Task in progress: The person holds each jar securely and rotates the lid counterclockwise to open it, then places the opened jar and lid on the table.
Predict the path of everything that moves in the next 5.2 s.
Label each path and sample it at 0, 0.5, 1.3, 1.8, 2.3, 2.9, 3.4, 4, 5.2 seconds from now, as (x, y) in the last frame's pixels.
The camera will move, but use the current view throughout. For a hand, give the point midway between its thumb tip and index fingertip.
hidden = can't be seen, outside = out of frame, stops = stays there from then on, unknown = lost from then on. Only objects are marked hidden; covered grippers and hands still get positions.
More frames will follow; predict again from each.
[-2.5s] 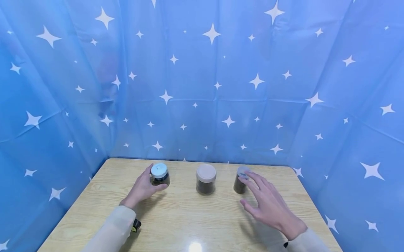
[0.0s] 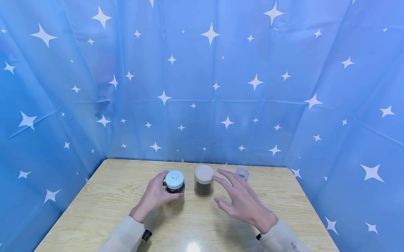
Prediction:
small dark jar: (175, 188) (180, 191) (191, 198) (196, 200) (199, 201) (201, 202) (201, 201) (204, 203) (209, 208)
light blue jar lid: (174, 179) (180, 182) (192, 188) (197, 191) (202, 192) (203, 191) (204, 189) (206, 192) (211, 197)
left hand: (184, 185) (189, 189) (201, 195) (207, 196) (212, 197) (214, 197) (214, 196) (216, 198) (223, 204)
right hand: (219, 188) (214, 188) (203, 189) (198, 191) (200, 192) (202, 190) (201, 189) (204, 192) (208, 198)

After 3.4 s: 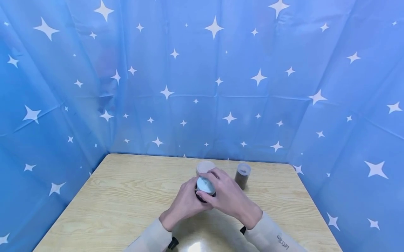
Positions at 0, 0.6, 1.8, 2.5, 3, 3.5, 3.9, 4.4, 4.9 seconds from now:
small dark jar: (203, 196) (206, 198) (211, 203) (211, 207) (210, 210) (209, 206) (208, 202) (207, 202) (209, 207)
light blue jar lid: (206, 185) (209, 187) (213, 193) (212, 197) (211, 200) (210, 197) (210, 193) (209, 195) (210, 198)
left hand: (216, 192) (218, 194) (225, 199) (226, 206) (225, 209) (222, 203) (220, 199) (221, 199) (223, 205)
right hand: (203, 184) (206, 187) (210, 193) (209, 197) (208, 201) (205, 197) (203, 191) (204, 193) (204, 198)

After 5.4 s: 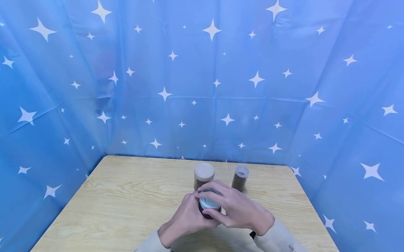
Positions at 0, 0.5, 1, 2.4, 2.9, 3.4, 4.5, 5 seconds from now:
left hand: (225, 208) (221, 206) (219, 202) (221, 208) (222, 209) (221, 210) (217, 202) (216, 202)
right hand: (204, 204) (203, 203) (202, 196) (204, 204) (208, 207) (207, 207) (203, 197) (204, 198)

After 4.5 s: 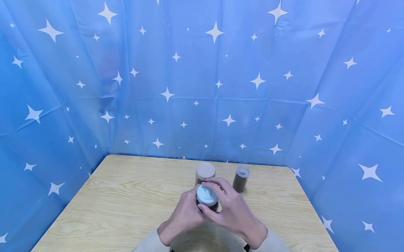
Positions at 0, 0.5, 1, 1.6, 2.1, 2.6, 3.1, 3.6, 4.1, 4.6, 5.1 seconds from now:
right hand: (205, 196) (206, 196) (206, 197) (206, 199) (209, 202) (211, 205) (209, 206) (209, 197) (207, 194) (208, 196) (209, 200)

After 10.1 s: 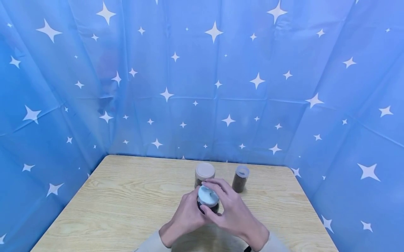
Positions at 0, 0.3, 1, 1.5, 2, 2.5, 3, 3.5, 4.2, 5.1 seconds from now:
right hand: (207, 196) (207, 196) (208, 199) (211, 203) (213, 204) (213, 202) (210, 198) (209, 199) (211, 203) (214, 197)

